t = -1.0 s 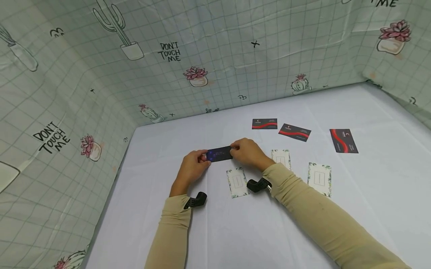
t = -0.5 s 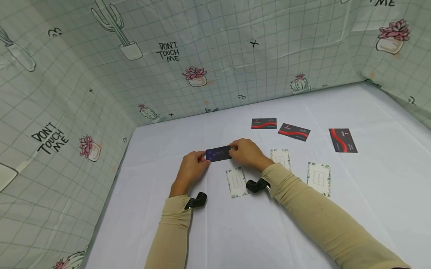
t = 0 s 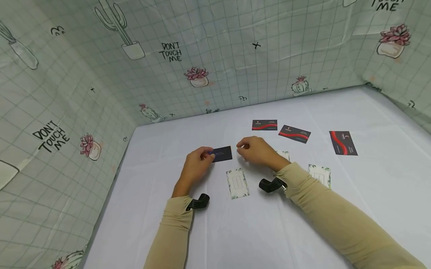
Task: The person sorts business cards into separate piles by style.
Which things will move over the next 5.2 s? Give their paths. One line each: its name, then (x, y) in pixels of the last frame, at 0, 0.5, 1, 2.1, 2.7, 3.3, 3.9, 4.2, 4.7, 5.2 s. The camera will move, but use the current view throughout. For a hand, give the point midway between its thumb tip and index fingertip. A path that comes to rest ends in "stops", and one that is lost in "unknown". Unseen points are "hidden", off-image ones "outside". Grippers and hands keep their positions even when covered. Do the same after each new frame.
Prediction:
left hand: (216, 153) (232, 164) (234, 168) (230, 170) (228, 171) (226, 171) (232, 171) (232, 173) stops
right hand: (238, 149) (243, 165) (242, 181) (240, 185) (241, 184) (242, 179) (245, 176) (245, 178) (248, 179) (248, 174)

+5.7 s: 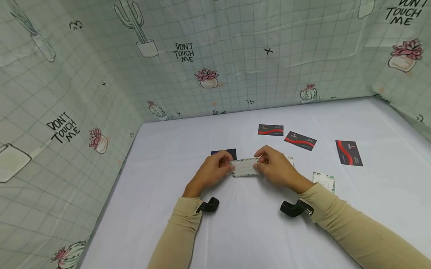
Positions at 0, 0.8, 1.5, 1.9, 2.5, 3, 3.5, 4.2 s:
white floral business card: (245, 167) (248, 158) (254, 148) (257, 146) (257, 145) (257, 145) (256, 145) (255, 151)
left hand: (234, 164) (236, 156) (242, 145) (244, 141) (244, 142) (245, 146) (244, 147) (246, 154)
right hand: (256, 160) (262, 154) (268, 143) (271, 140) (271, 141) (272, 141) (271, 144) (270, 149)

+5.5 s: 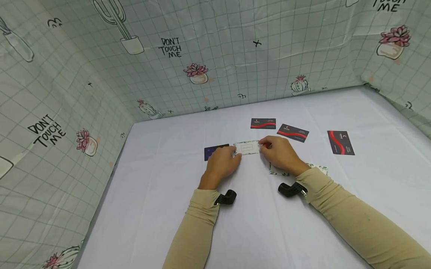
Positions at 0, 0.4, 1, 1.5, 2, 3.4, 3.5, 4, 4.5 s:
white floral business card: (278, 170) (278, 170) (278, 170) (280, 164) (280, 163) (270, 161) (269, 160) (264, 153) (259, 149)
left hand: (240, 151) (252, 154) (269, 167) (270, 166) (269, 164) (263, 150) (261, 148) (256, 144) (250, 141)
right hand: (261, 145) (265, 140) (283, 146) (281, 150) (282, 147) (271, 144) (270, 145) (268, 146) (268, 148)

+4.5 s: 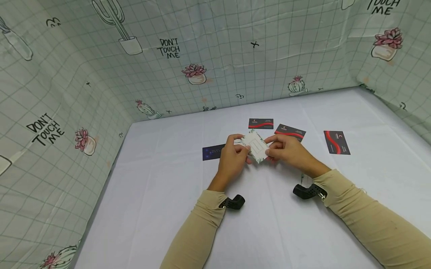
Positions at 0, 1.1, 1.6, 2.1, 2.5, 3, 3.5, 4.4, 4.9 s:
white floral business card: (256, 147) (244, 137) (244, 137) (244, 141) (245, 144) (244, 145) stops
left hand: (247, 140) (233, 138) (234, 140) (233, 145) (233, 148) (233, 150) (234, 150) (236, 151) (242, 151)
right hand: (265, 147) (257, 131) (257, 131) (258, 138) (258, 141) (258, 143) (258, 144) (258, 143) (271, 136)

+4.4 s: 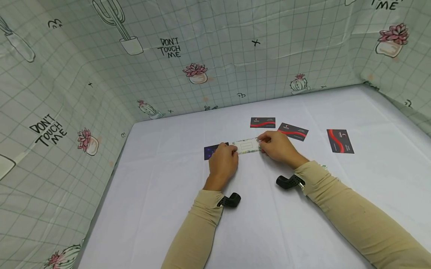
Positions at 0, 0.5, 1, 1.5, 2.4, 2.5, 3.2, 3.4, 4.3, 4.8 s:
white floral business card: hidden (314, 180) (314, 180) (314, 180) (316, 181) (315, 180) (311, 175) (311, 172) (297, 161) (296, 159)
left hand: (238, 150) (243, 151) (274, 165) (296, 183) (302, 186) (302, 186) (299, 180) (298, 178) (284, 161) (282, 158)
right hand: (260, 142) (273, 135) (294, 144) (305, 160) (309, 166) (309, 165) (306, 159) (306, 158) (302, 146) (304, 144)

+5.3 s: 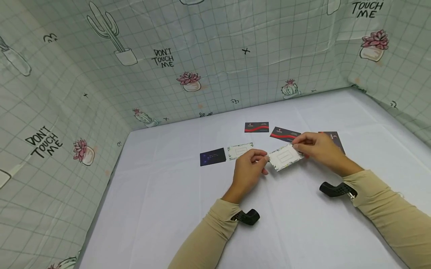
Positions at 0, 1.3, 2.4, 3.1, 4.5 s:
white floral business card: (285, 157) (272, 151) (248, 145) (241, 145) (240, 149)
left hand: (269, 155) (259, 151) (237, 148) (232, 150) (232, 154)
right hand: (292, 145) (282, 144) (259, 140) (255, 139) (254, 144)

